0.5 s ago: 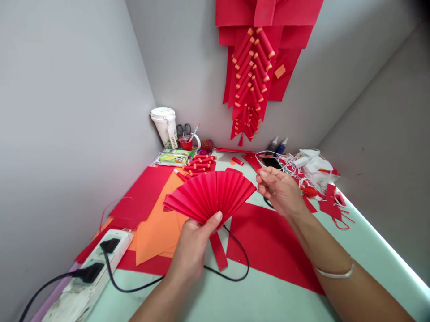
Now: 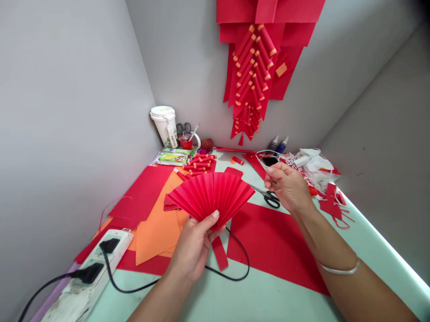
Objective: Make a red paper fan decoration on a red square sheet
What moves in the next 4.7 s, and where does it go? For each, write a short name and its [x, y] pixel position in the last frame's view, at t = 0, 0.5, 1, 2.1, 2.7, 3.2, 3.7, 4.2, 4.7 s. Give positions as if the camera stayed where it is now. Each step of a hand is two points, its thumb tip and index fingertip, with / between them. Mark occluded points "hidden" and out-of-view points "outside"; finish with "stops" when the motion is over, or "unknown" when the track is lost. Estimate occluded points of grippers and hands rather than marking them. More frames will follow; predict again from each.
black-handled scissors: [267, 196] [265, 194] [269, 191] [233, 244] [233, 243] stops
left hand: [221, 210]/[221, 207] [220, 212]/[217, 211] [219, 212]/[217, 210] [222, 213]/[220, 213] [225, 215]/[221, 217] [228, 218]/[228, 223] [225, 216]/[222, 217] [227, 216]/[226, 222] [228, 217]/[228, 223]
right hand: [267, 168]/[269, 175] [275, 197]/[268, 193] [279, 196]/[272, 188] [235, 253]/[229, 242] [234, 258]/[230, 240] [234, 254]/[232, 238] [235, 256]/[232, 244] [239, 257]/[234, 241] [240, 257]/[233, 240]

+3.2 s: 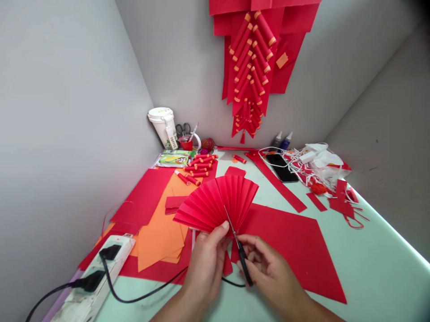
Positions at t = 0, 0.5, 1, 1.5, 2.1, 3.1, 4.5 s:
left hand: [230, 221]/[230, 227] [227, 220]/[224, 220] [229, 220]/[228, 226] [230, 221]/[230, 228] stops
right hand: [238, 260]/[236, 241] [239, 262]/[236, 248] [244, 262]/[238, 245] [244, 261]/[237, 244] [245, 267]/[236, 246] [248, 259]/[240, 242] [251, 257]/[243, 240]

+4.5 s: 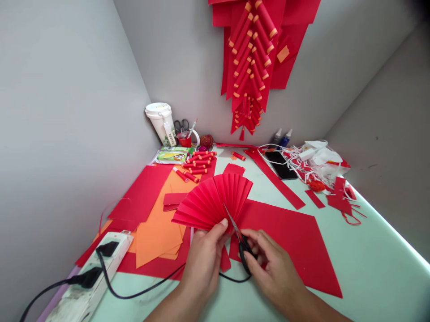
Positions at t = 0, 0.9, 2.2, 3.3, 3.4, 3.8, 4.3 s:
black-handled scissors: [241, 239] [242, 237] [241, 237] [240, 238] [240, 238] [243, 236] [271, 212]
left hand: [229, 219]/[230, 225] [231, 220]/[231, 222] [230, 219]/[232, 217] [228, 216]/[232, 218] [228, 216]/[232, 216] [230, 219]/[230, 221] [226, 218]/[224, 218]
right hand: [249, 254]/[241, 236] [251, 251]/[243, 234] [249, 252]/[243, 233] [249, 252]/[242, 234] [249, 251]/[243, 233] [252, 249]/[245, 232] [274, 219]/[270, 206]

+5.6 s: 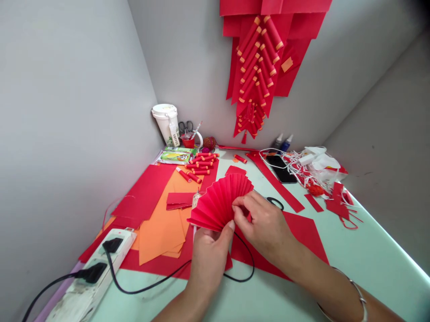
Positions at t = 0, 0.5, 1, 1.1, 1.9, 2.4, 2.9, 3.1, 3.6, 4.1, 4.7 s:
red pleated paper fan: [220, 201] [222, 200] [222, 200] [222, 199] [222, 198] [221, 198] [221, 203] [221, 203] [239, 212] [248, 215] [258, 220]
left hand: [235, 219]/[239, 219] [233, 218]/[236, 217] [227, 212]/[226, 209] [225, 212]/[224, 210] [222, 210]/[222, 208] [224, 210]/[225, 203] [227, 213]/[228, 204] [226, 212]/[227, 201] [236, 220]/[235, 211] [240, 221]/[239, 208] [243, 225]/[245, 212]
right hand: [240, 207]/[235, 211] [241, 211]/[237, 213] [265, 194]/[267, 208] [267, 194]/[271, 212] [251, 219]/[246, 224] [250, 219]/[248, 232] [250, 221]/[249, 225] [254, 216]/[258, 221] [259, 189]/[254, 188] [265, 182]/[253, 187] [253, 199]/[253, 198]

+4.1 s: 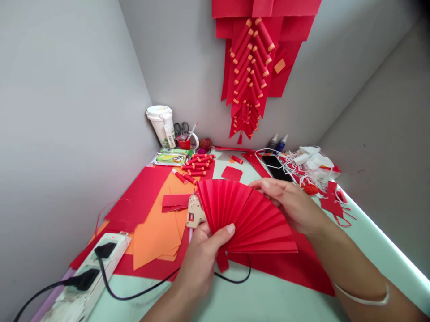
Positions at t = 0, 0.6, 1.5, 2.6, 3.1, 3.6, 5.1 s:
red pleated paper fan: [243, 216] [253, 221] [237, 217] [231, 212] [225, 216] [222, 214] [226, 218]
left hand: [235, 222]/[234, 209] [238, 226]/[241, 213] [229, 220]/[229, 208] [222, 215]/[219, 205] [222, 212]/[222, 202] [218, 209]/[216, 204] [222, 212]/[221, 202]
right hand: [259, 182]/[248, 188] [248, 200]/[248, 199] [246, 205]/[235, 204] [250, 207]/[248, 211] [253, 211]/[248, 213] [280, 194]/[276, 203] [240, 211]/[234, 204]

